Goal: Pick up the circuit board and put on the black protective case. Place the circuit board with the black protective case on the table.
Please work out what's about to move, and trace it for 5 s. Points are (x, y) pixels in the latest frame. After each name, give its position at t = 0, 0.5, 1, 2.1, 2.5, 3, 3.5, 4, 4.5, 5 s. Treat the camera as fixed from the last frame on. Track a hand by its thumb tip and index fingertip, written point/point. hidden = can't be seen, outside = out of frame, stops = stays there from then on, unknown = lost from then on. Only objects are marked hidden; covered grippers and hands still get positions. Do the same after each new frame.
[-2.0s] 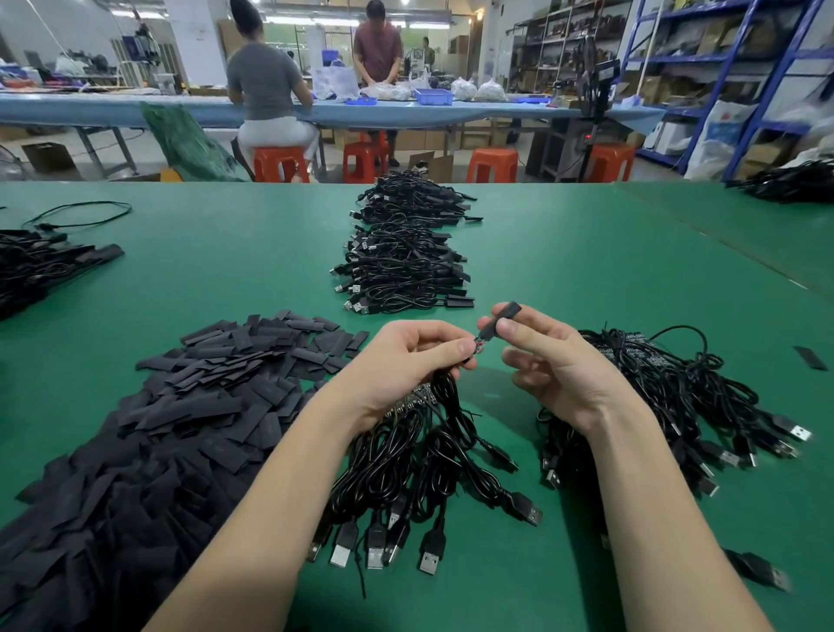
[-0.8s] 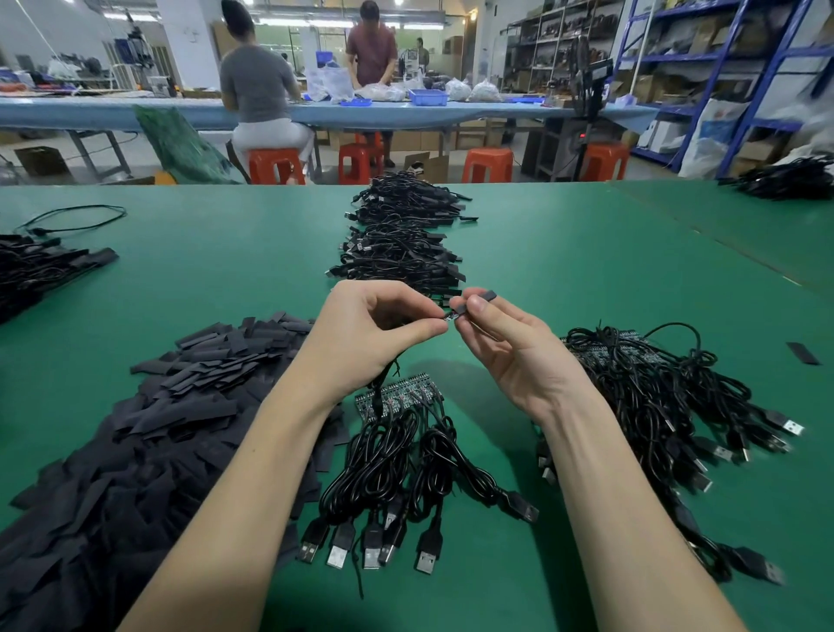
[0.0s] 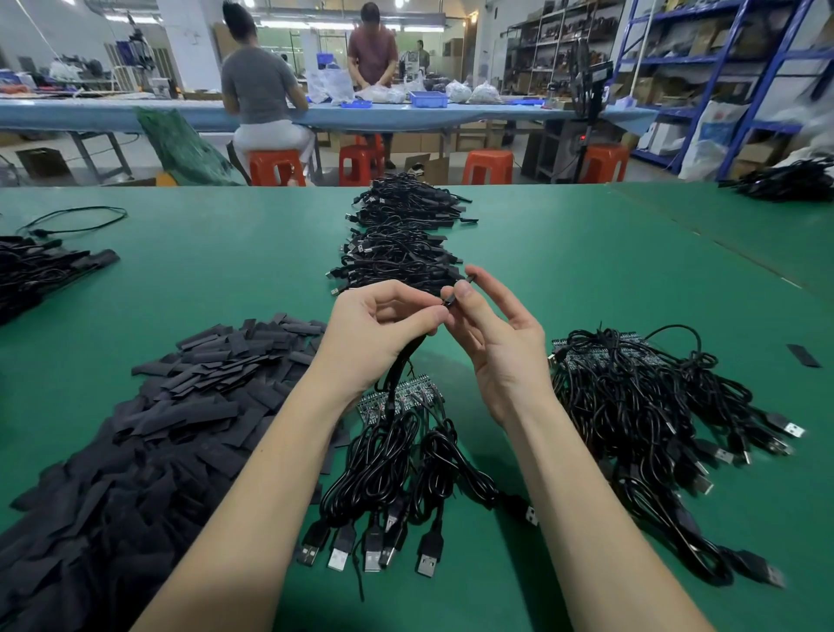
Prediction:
black USB cable with small circuit board: (403, 357) (401, 351) (423, 321) (413, 261) hidden hidden hidden hidden hidden hidden
circuit board strip with attached USB cables: (396, 463) (396, 463) (396, 463) (396, 463) (396, 463) (376, 470) (378, 466) (388, 450) (387, 456) (385, 456)
left hand: (443, 317)/(439, 307) (438, 314)/(432, 304) (447, 323)/(431, 299) (400, 250)/(406, 249) (406, 319)/(406, 324) (406, 340)/(408, 362) (425, 327)/(414, 348) (435, 354)/(434, 346) (441, 358)/(439, 350) (450, 353)/(448, 343)
right hand: (459, 289)/(463, 268) (446, 294)/(456, 275) (461, 289)/(476, 272) (454, 342)/(451, 341) (443, 360)/(447, 371) (412, 361)/(425, 373) (411, 366)/(415, 366) (440, 349)/(438, 345) (449, 354)/(445, 350) (450, 341)/(434, 336)

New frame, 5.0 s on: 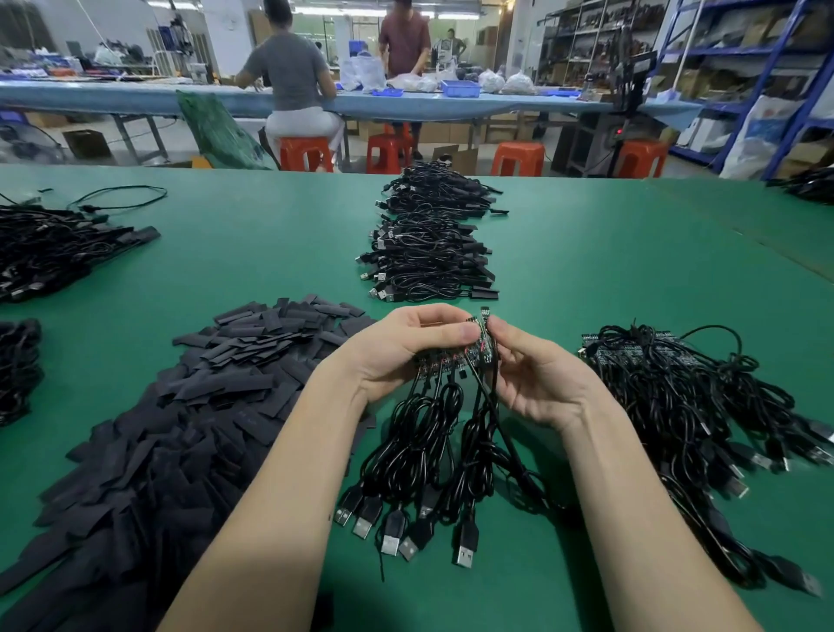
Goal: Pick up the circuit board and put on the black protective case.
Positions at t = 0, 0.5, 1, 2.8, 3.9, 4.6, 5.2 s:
circuit board strip with attached USB cables: (425, 430) (420, 439) (434, 446) stops
black USB cable with small circuit board: (483, 424) (498, 394) (542, 299) hidden (475, 369) (477, 370) (477, 376)
black protective sleeve: hidden hidden hidden (305, 314) (458, 262) (493, 340) (547, 297)
left hand: (483, 339)/(481, 329) (477, 350)/(467, 342) (514, 276)/(525, 291) unknown
right hand: (484, 327)/(466, 323) (515, 290)/(521, 289) (558, 198)/(569, 201) (311, 315)/(308, 314) (457, 267)/(464, 274) (486, 338)/(483, 340) (540, 307)/(545, 285)

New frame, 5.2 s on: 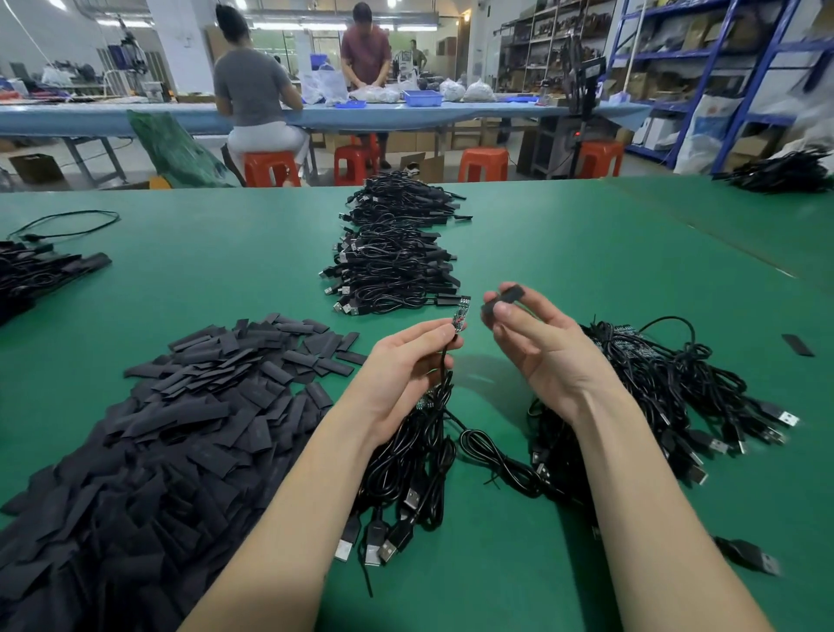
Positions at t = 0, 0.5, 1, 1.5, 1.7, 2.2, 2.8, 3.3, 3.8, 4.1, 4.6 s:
black USB cable with small circuit board: (442, 384) (436, 390) (418, 395) (421, 387) (426, 384) (434, 378) (425, 380) (429, 375) (428, 374) (437, 375) (444, 374)
black protective sleeve: (503, 301) (501, 298) (489, 323) (492, 312) (495, 310) (490, 309) (482, 311) (479, 310) (472, 313) (467, 305) (472, 305)
left hand: (454, 333)/(463, 327) (458, 339)/(470, 333) (445, 354)/(457, 350) (444, 341)/(441, 329) (452, 338)/(445, 335) (456, 339)/(456, 325) (453, 337)/(460, 325) (455, 334)/(458, 321) (450, 333)/(447, 323) (453, 332)/(449, 320) (461, 331)/(454, 320)
right hand: (497, 311)/(501, 288) (495, 310)/(503, 288) (484, 334)/(481, 310) (487, 320)/(481, 299) (493, 314)/(488, 299) (484, 308)/(481, 305) (472, 311)/(473, 312) (473, 308)/(466, 309) (463, 314)/(456, 313) (465, 303)/(470, 281) (469, 302)/(473, 283)

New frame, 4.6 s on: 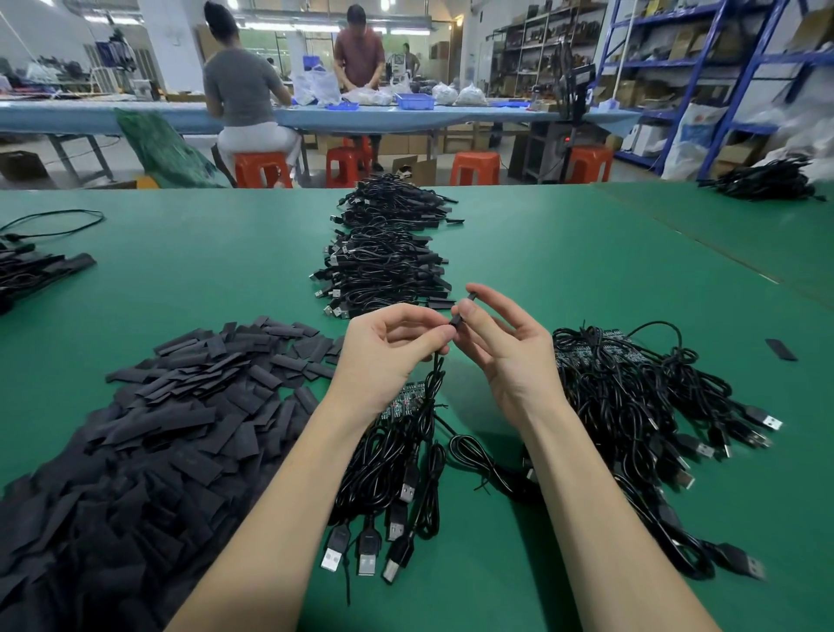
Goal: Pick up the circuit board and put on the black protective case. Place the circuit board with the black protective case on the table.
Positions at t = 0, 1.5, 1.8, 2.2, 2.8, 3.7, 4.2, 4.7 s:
black USB cable with small circuit board: (434, 379) (444, 376) (458, 355) (424, 269) (388, 250) hidden hidden hidden
black protective sleeve: (463, 310) (482, 301) (513, 294) (475, 241) hidden hidden hidden hidden
black USB cable with small circuit board: hidden hidden hidden (429, 473) (429, 473) (437, 463) (433, 461) (443, 433)
left hand: (451, 336)/(444, 325) (463, 348)/(450, 331) (464, 367)/(457, 355) (414, 281)/(413, 277) (378, 238)/(373, 223) (427, 364)/(430, 358) (426, 355)/(437, 352) (426, 355)/(428, 351)
right hand: (459, 307)/(464, 288) (476, 299)/(489, 280) (512, 289)/(524, 277) (461, 322)/(458, 326) (427, 356)/(424, 365) (427, 361)/(424, 357) (428, 359)/(418, 356) (438, 335)/(441, 333)

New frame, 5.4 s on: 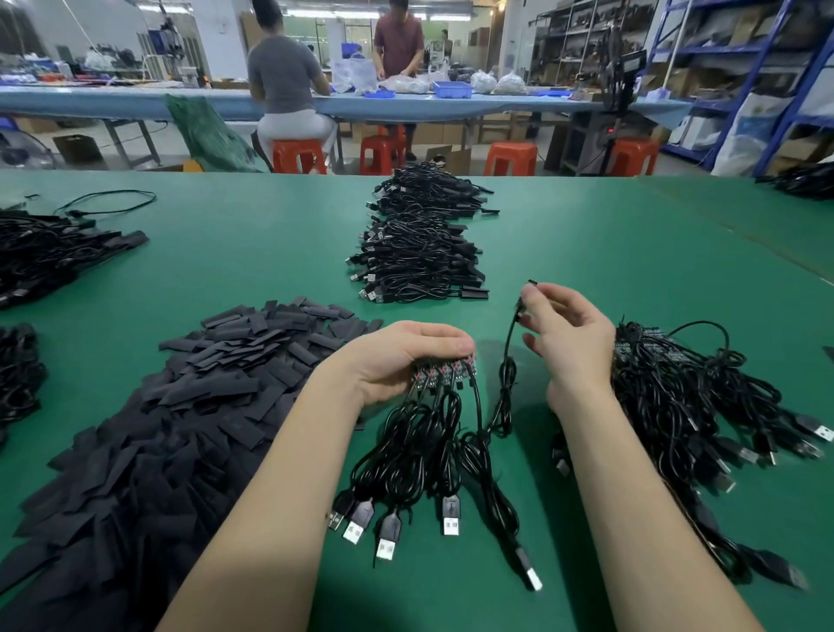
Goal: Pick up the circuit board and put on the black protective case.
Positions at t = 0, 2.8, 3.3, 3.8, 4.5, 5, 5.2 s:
black USB cable with small circuit board: (506, 384) (463, 383) (450, 378) (436, 382) (433, 382) stops
black protective sleeve: hidden (391, 259) (504, 317) (515, 302) (517, 296) (512, 296) (510, 300)
left hand: (476, 356)/(475, 350) (467, 332)/(461, 329) (455, 319)/(456, 315) (458, 316)/(462, 312) (463, 316)/(474, 317) (464, 321)/(476, 319) (463, 323)/(474, 321)
right hand: (527, 285)/(533, 287) (397, 268)/(393, 260) (490, 322)/(505, 322) (507, 305)/(505, 294) (512, 300)/(514, 285) (507, 302)/(507, 285) (506, 305)/(503, 288)

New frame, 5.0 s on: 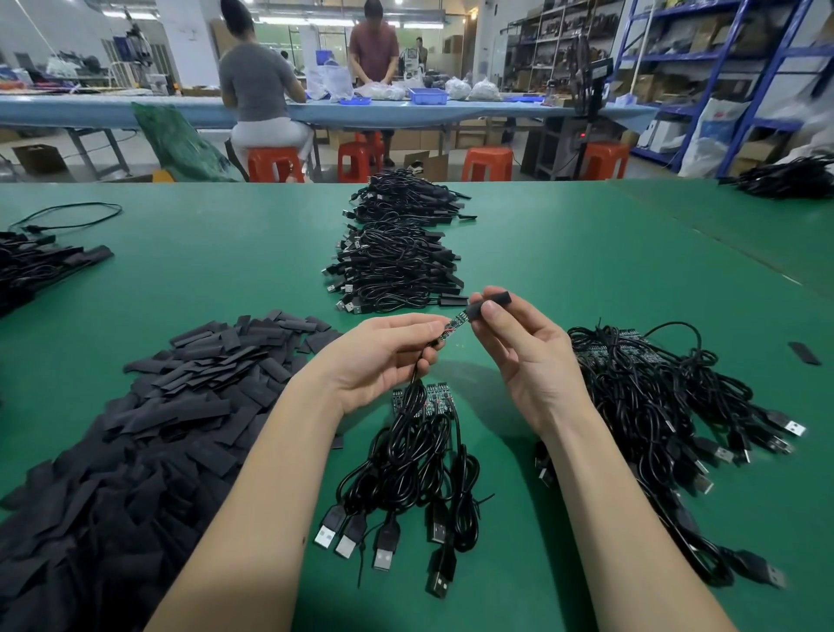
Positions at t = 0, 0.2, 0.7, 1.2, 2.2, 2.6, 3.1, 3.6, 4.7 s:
black USB cable with small circuit board: (413, 394) (410, 398) (410, 398) (424, 388) (431, 383) (434, 381) (432, 382) (431, 384) (457, 370)
black protective sleeve: (489, 305) (487, 309) (486, 318) (488, 316) (483, 318) (484, 318) (470, 317) (470, 316) (516, 301)
left hand: (443, 331)/(455, 329) (441, 334)/(452, 331) (450, 338)/(437, 334) (455, 338)/(449, 329) (462, 337)/(455, 333) (462, 338)/(460, 330) (451, 343)/(451, 333) (453, 343)/(448, 332) (457, 375)/(457, 356)
right hand: (485, 311)/(484, 294) (483, 315)/(480, 298) (483, 325)/(478, 309) (485, 320)/(478, 310) (476, 319)/(468, 319) (478, 318)/(468, 321) (468, 317)/(474, 296) (465, 317)/(474, 291) (517, 299)/(531, 283)

